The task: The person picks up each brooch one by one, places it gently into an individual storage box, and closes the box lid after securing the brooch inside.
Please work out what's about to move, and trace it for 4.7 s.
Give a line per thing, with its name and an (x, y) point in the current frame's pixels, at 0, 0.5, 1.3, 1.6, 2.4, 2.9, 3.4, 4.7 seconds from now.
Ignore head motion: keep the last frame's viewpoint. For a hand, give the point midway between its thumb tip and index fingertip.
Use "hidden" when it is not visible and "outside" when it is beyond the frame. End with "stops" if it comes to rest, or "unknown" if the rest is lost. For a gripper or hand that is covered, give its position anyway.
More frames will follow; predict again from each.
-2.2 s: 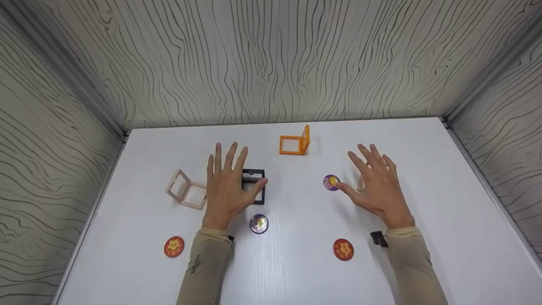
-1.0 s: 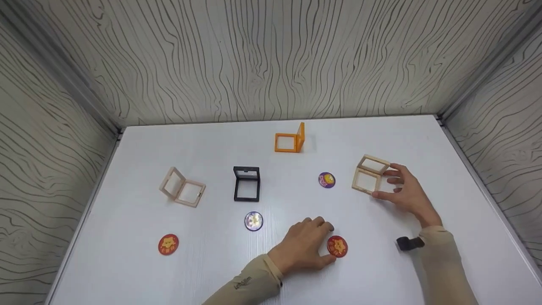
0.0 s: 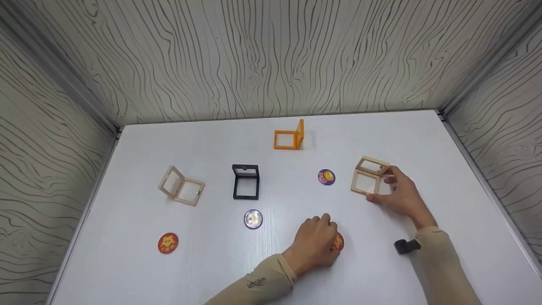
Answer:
beige hinged display box: (369, 177) (363, 190) (361, 195) (358, 202) (345, 216) (338, 221) stops
red round brooch with yellow star: (336, 241) (337, 238) (331, 223) (330, 220) (333, 221) (332, 224) stops
left hand: (340, 248) (343, 247) (334, 231) stops
right hand: (380, 190) (376, 200) (373, 207) (370, 214) (357, 227) (348, 231) stops

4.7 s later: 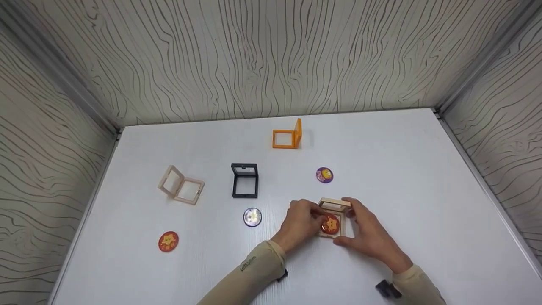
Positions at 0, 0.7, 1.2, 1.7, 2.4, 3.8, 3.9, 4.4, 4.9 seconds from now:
right hand: (343, 227) (343, 226) (338, 223) (343, 214) (346, 228) (342, 245) stops

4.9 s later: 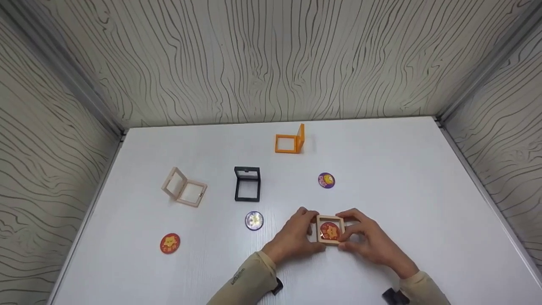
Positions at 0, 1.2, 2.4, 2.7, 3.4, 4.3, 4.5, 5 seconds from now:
beige hinged display box: (330, 230) (330, 230) (341, 229) stops
orange hinged display box: (290, 141) (290, 141) (290, 141) (290, 141) (291, 141) (296, 154) (300, 163) (303, 183)
left hand: (330, 239) (328, 239) (325, 233) (321, 226) (309, 192) (302, 190) (299, 188) (300, 193)
right hand: (344, 252) (345, 254) (350, 227) (338, 194) (310, 149) (314, 150) (318, 155) (318, 174)

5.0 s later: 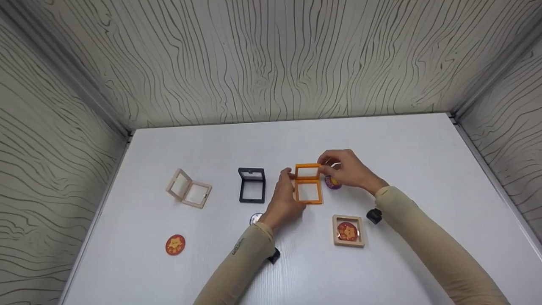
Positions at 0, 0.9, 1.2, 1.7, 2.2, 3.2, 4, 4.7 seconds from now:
orange hinged display box: (308, 184) (304, 214) (304, 225) (303, 239) stops
purple round brooch with yellow figure: (333, 181) (334, 180) (336, 183) (336, 208) (325, 234) (305, 244) stops
left hand: (306, 194) (303, 223) (304, 234) (303, 250) stops
right hand: (325, 175) (339, 186) (344, 186) (345, 210) (335, 236) (318, 246) (318, 247) (321, 220)

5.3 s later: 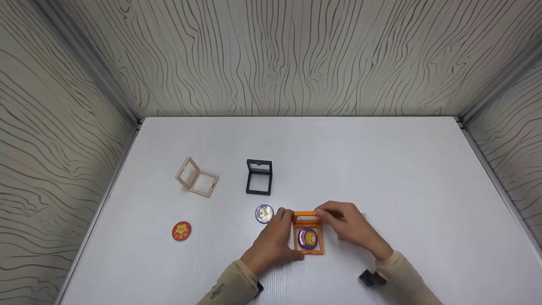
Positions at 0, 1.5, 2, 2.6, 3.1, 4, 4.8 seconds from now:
left hand: (308, 244) (309, 248) (308, 249) (308, 249) (308, 250) (288, 217) (271, 217)
right hand: (321, 221) (322, 259) (321, 260) (322, 260) (322, 260) (328, 251) (279, 182)

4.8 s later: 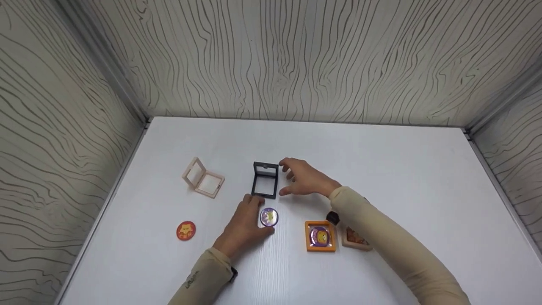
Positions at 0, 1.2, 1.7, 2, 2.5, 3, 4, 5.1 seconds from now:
black hinged display box: (265, 180) (270, 197) (272, 213) (271, 215) (270, 222) (271, 224) (271, 224) (276, 226)
purple round brooch with yellow figure: (268, 217) (266, 224) (265, 223) (265, 222) (268, 228) (269, 228) (271, 228) (276, 228)
left hand: (276, 221) (275, 231) (274, 230) (271, 225) (270, 229) (272, 231) (270, 231) (274, 235)
right hand: (285, 186) (282, 213) (286, 228) (286, 229) (286, 236) (286, 239) (286, 239) (289, 217)

